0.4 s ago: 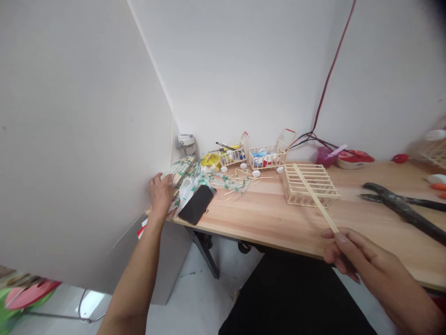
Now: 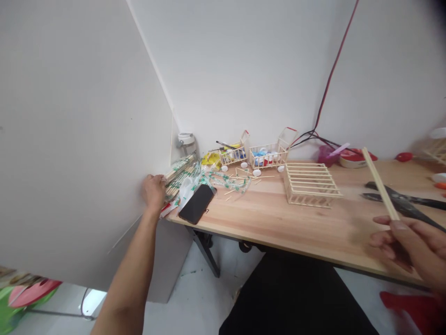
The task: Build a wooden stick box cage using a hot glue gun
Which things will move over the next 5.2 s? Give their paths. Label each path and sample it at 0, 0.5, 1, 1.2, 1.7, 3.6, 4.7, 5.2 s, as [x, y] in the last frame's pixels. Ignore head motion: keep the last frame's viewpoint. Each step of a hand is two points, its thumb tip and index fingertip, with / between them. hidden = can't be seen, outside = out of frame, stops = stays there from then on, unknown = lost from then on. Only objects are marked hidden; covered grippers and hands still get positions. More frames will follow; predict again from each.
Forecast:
left hand: [162, 179]/[163, 178] [168, 189]/[168, 183] [170, 185]/[171, 183] [170, 183]/[170, 184] [176, 176]/[172, 180] [181, 178]/[177, 184] unknown

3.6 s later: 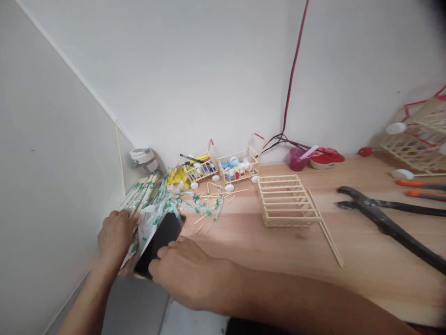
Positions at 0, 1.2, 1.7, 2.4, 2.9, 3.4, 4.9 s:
wrapped pair of chopsticks: hidden hidden [161, 220] [187, 212] [195, 215] [202, 217] [202, 217]
wooden chopstick: hidden hidden hidden [227, 219] [231, 246] [269, 264] [349, 317]
wooden chopstick: hidden hidden hidden hidden hidden [260, 249] [332, 307]
clear green-printed chopstick wrapper: hidden hidden [167, 219] [226, 210] [229, 235] [256, 242] [161, 235]
right hand: [164, 278]/[163, 284] [200, 269]/[203, 279] [194, 263]/[188, 259] [221, 238]/[224, 250] [248, 291]/[249, 315] outside outside

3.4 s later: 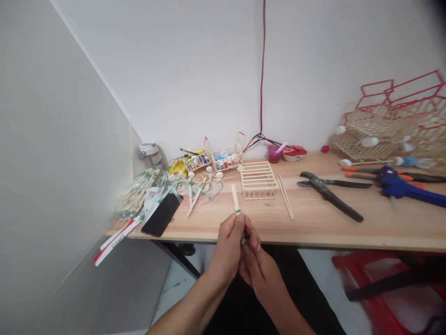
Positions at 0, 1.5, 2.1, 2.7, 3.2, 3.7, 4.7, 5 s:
wooden chopstick: [237, 205] [278, 225] [286, 170] [258, 165] [250, 142] [254, 159] [249, 161] [245, 164]
wooden chopstick: [235, 203] [271, 224] [245, 172] [233, 160] hidden hidden [217, 182] [217, 182]
clear green-printed chopstick wrapper: [240, 218] [162, 209] stops
left hand: [244, 210]/[249, 227] [251, 227]/[253, 234] [227, 187]/[232, 198] [233, 164]/[235, 164] [252, 154]/[248, 161] [256, 164]/[250, 170] [238, 162]/[240, 165] [240, 162]/[240, 165]
right hand: [241, 242]/[234, 259] [306, 228]/[324, 249] [277, 174]/[279, 186] [271, 153]/[270, 158] [264, 132]/[258, 123] [259, 148]/[259, 154] [245, 150]/[252, 156] [241, 154]/[249, 160]

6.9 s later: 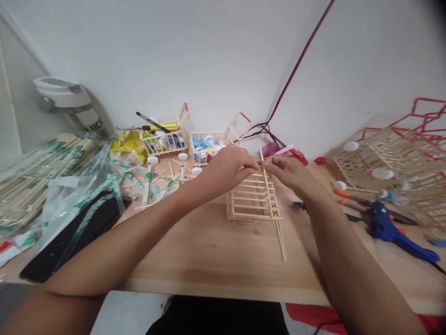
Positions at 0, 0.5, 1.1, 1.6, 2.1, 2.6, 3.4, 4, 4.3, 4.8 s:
wooden chopstick: [266, 182] [268, 184] [268, 183] [268, 184] [268, 183] [268, 184] [264, 186] [255, 187] [260, 191] [265, 190]
left hand: [255, 170]/[260, 173] [261, 175]/[260, 180] [259, 175]/[261, 179] [258, 174]/[261, 180] [258, 175]/[262, 181] [256, 176]/[259, 180] [255, 172]/[261, 175] [259, 161]/[264, 165] [259, 165]/[258, 169] [256, 163]/[251, 169]
right hand: [260, 164]/[270, 173] [262, 164]/[268, 173] [263, 164]/[269, 173] [262, 165]/[269, 174] [263, 164]/[266, 173] [263, 165]/[263, 172] [273, 160]/[269, 165] [274, 161]/[272, 167] stops

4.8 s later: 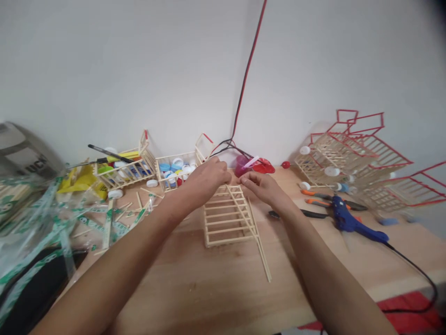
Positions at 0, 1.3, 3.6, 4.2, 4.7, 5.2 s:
left hand: [227, 183]/[223, 189] [235, 182]/[238, 186] unknown
right hand: [241, 180]/[242, 186] [242, 180]/[242, 186] [254, 240]/[250, 234] stops

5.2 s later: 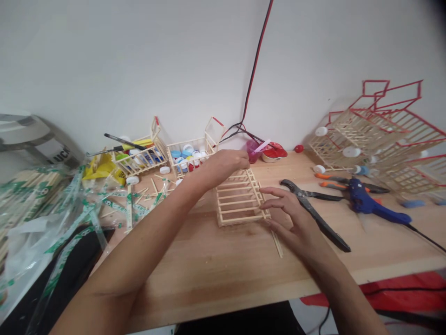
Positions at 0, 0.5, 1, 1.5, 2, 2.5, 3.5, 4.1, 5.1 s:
wooden chopstick: [256, 193] [314, 191] [319, 151] [288, 165] [266, 185] [268, 180] [248, 190] [255, 193] [256, 192]
black cutting pliers: [310, 208] [310, 208] [308, 203] [389, 213] [382, 253] [361, 258] [336, 219] [307, 212] [298, 210]
right hand: [264, 217]/[261, 210] [332, 207]/[328, 201] [308, 214]/[311, 215] [358, 223]/[351, 210] [348, 247]/[315, 224] [327, 251]/[301, 208] [339, 208]/[300, 198] [311, 205]/[281, 201] [303, 210]/[273, 205]

